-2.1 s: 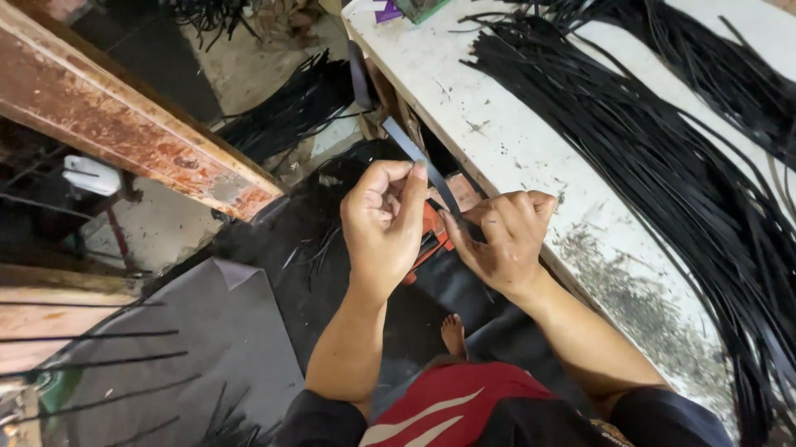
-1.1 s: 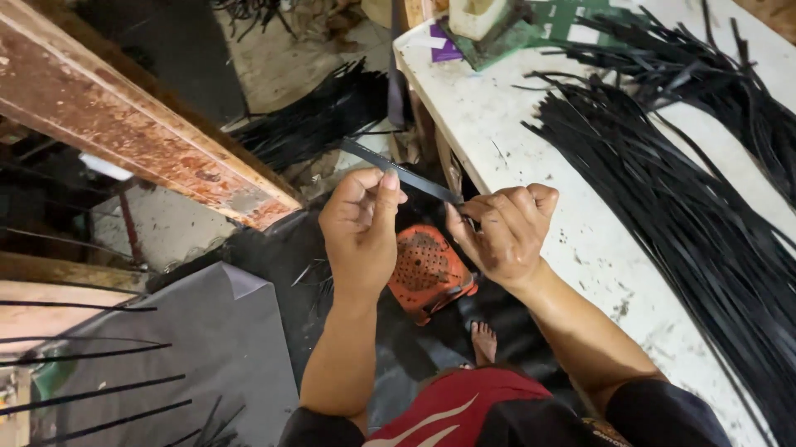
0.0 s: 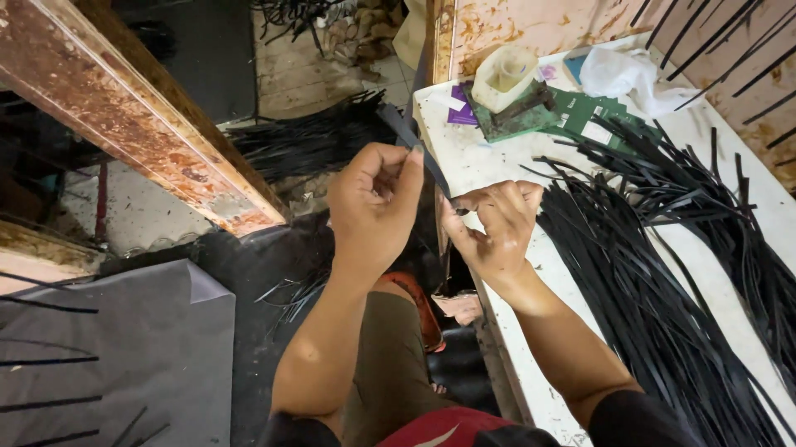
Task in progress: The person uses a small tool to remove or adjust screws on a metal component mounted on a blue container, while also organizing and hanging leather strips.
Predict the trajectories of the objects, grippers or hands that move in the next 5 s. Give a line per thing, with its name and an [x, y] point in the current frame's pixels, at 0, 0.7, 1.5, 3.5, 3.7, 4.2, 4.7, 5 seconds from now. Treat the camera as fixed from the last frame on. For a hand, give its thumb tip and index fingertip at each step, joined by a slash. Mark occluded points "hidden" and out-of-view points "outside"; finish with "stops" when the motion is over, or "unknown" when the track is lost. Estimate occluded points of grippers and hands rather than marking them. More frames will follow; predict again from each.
black leather strip: [434, 171] [456, 106] outside hidden hidden hidden hidden hidden
left hand: [413, 155]/[420, 172] [443, 85]/[441, 106] outside unknown
right hand: [443, 197]/[458, 212] [450, 142]/[464, 158] outside unknown

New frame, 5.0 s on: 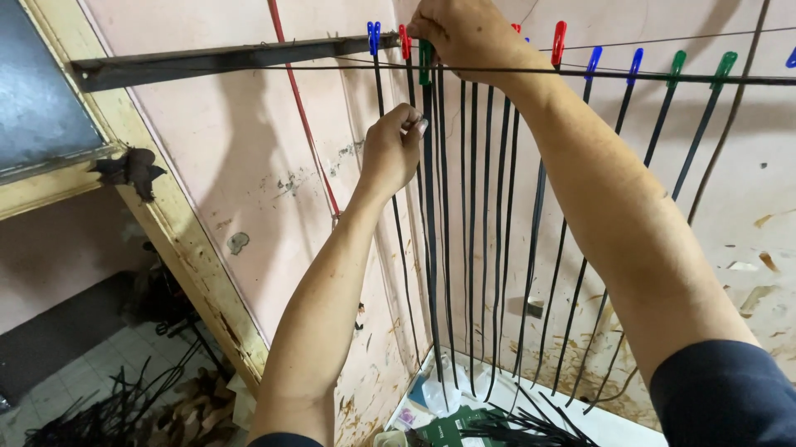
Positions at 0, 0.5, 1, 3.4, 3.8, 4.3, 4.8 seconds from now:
black leather strip: [430, 230] [432, 228] [430, 233] [341, 193] [327, 196] [327, 196] hidden
left hand: [419, 123]/[416, 134] [422, 119]/[423, 131] [420, 121]/[420, 131] [349, 203]/[339, 180] [388, 298]/[391, 266] outside outside
right hand: [413, 21]/[417, 30] [413, 21]/[417, 30] [411, 23]/[418, 36] [316, 46]/[314, 37] [377, 219]/[369, 201] [464, 437]/[449, 421] outside

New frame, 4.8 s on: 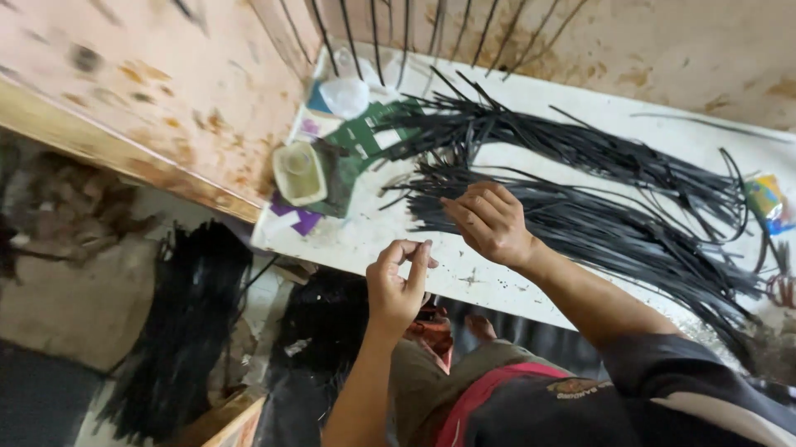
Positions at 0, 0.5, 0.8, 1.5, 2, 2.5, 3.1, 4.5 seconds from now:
black leather strip: hidden hidden hidden hidden hidden [697, 288] outside outside
left hand: [426, 246]/[430, 261] [525, 262]/[518, 271] [556, 277]/[558, 274] [567, 288]/[560, 291] [578, 279]/[578, 278] [685, 287]/[694, 282] outside outside
right hand: [447, 205]/[444, 208] [550, 261]/[549, 259] [588, 261]/[585, 258] [552, 236]/[552, 225] [561, 244]/[562, 241] [695, 290]/[701, 283] outside outside

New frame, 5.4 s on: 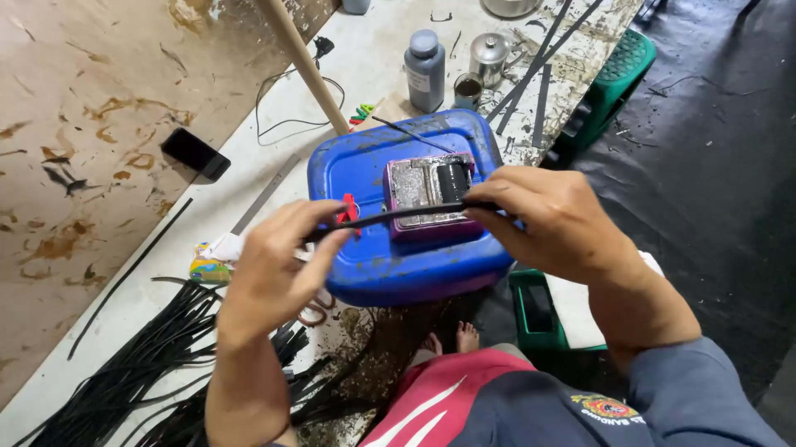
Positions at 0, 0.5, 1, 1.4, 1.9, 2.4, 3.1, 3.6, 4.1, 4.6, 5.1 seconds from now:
black leather strip: [404, 214] [422, 199] [410, 193] [402, 201] [409, 256] [412, 259] [412, 264] [411, 266] [412, 267] [415, 269] hidden
left hand: [347, 228]/[353, 211] [404, 206]/[407, 200] [393, 209]/[387, 197] [409, 230]/[385, 208] [416, 260]/[399, 228] [431, 233]/[400, 228] [430, 235]/[402, 231] [427, 233]/[402, 230] [425, 232]/[403, 230] [428, 231]/[405, 228] [426, 236]/[358, 197]
right hand: [467, 207]/[461, 199] [447, 187]/[443, 189] [460, 178]/[448, 172] [445, 170]/[433, 164] [418, 171]/[404, 170] [418, 165]/[398, 166] [418, 162]/[395, 164] [416, 162]/[396, 166] [418, 163]/[395, 165] [420, 164]/[399, 166] [441, 119]/[414, 126]

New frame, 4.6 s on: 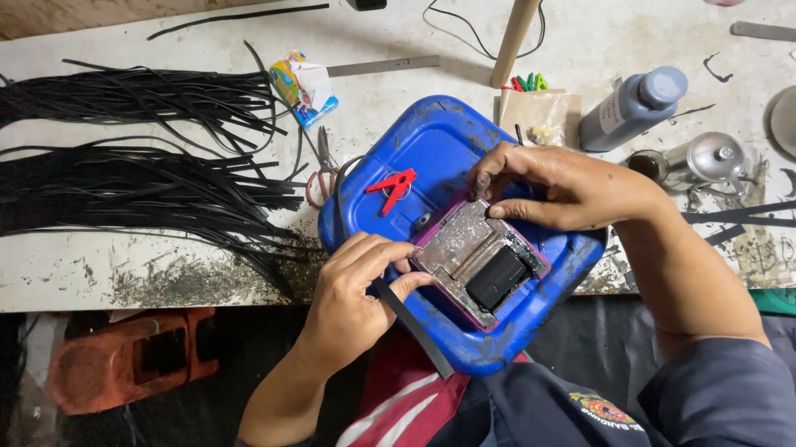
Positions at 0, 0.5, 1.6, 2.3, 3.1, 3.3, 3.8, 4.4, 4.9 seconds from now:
black leather strip: [387, 293] hidden [465, 241] [466, 242] [483, 257] [489, 261] stops
left hand: [432, 277]/[418, 255] [416, 292]/[399, 203] [429, 222]/[448, 222] [438, 222]/[444, 226] [461, 243]/[463, 244] [467, 246]/[469, 247] [473, 248]/[473, 254] [471, 249]/[469, 258] [470, 247]/[467, 258]
right hand: [497, 214]/[480, 195] [546, 231]/[518, 202] [496, 271]/[502, 261] [498, 265]/[502, 272] [526, 293]/[519, 306] [523, 299]/[519, 305] [503, 274]/[507, 281] [510, 286]/[502, 278] [510, 286]/[498, 284]

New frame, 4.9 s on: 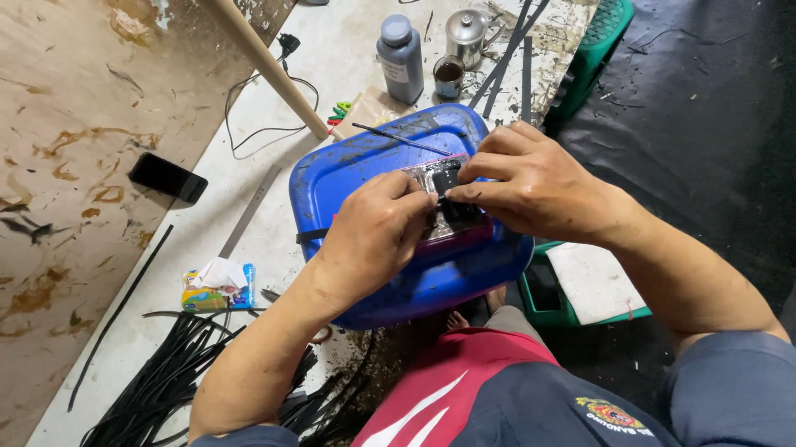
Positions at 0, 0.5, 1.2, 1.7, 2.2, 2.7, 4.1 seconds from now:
right hand: [466, 189]/[461, 200] [470, 188]/[464, 198] [493, 183]/[488, 193] [495, 180]/[488, 188] [484, 187]/[479, 194] [475, 188]/[471, 196] [474, 192]/[471, 201]

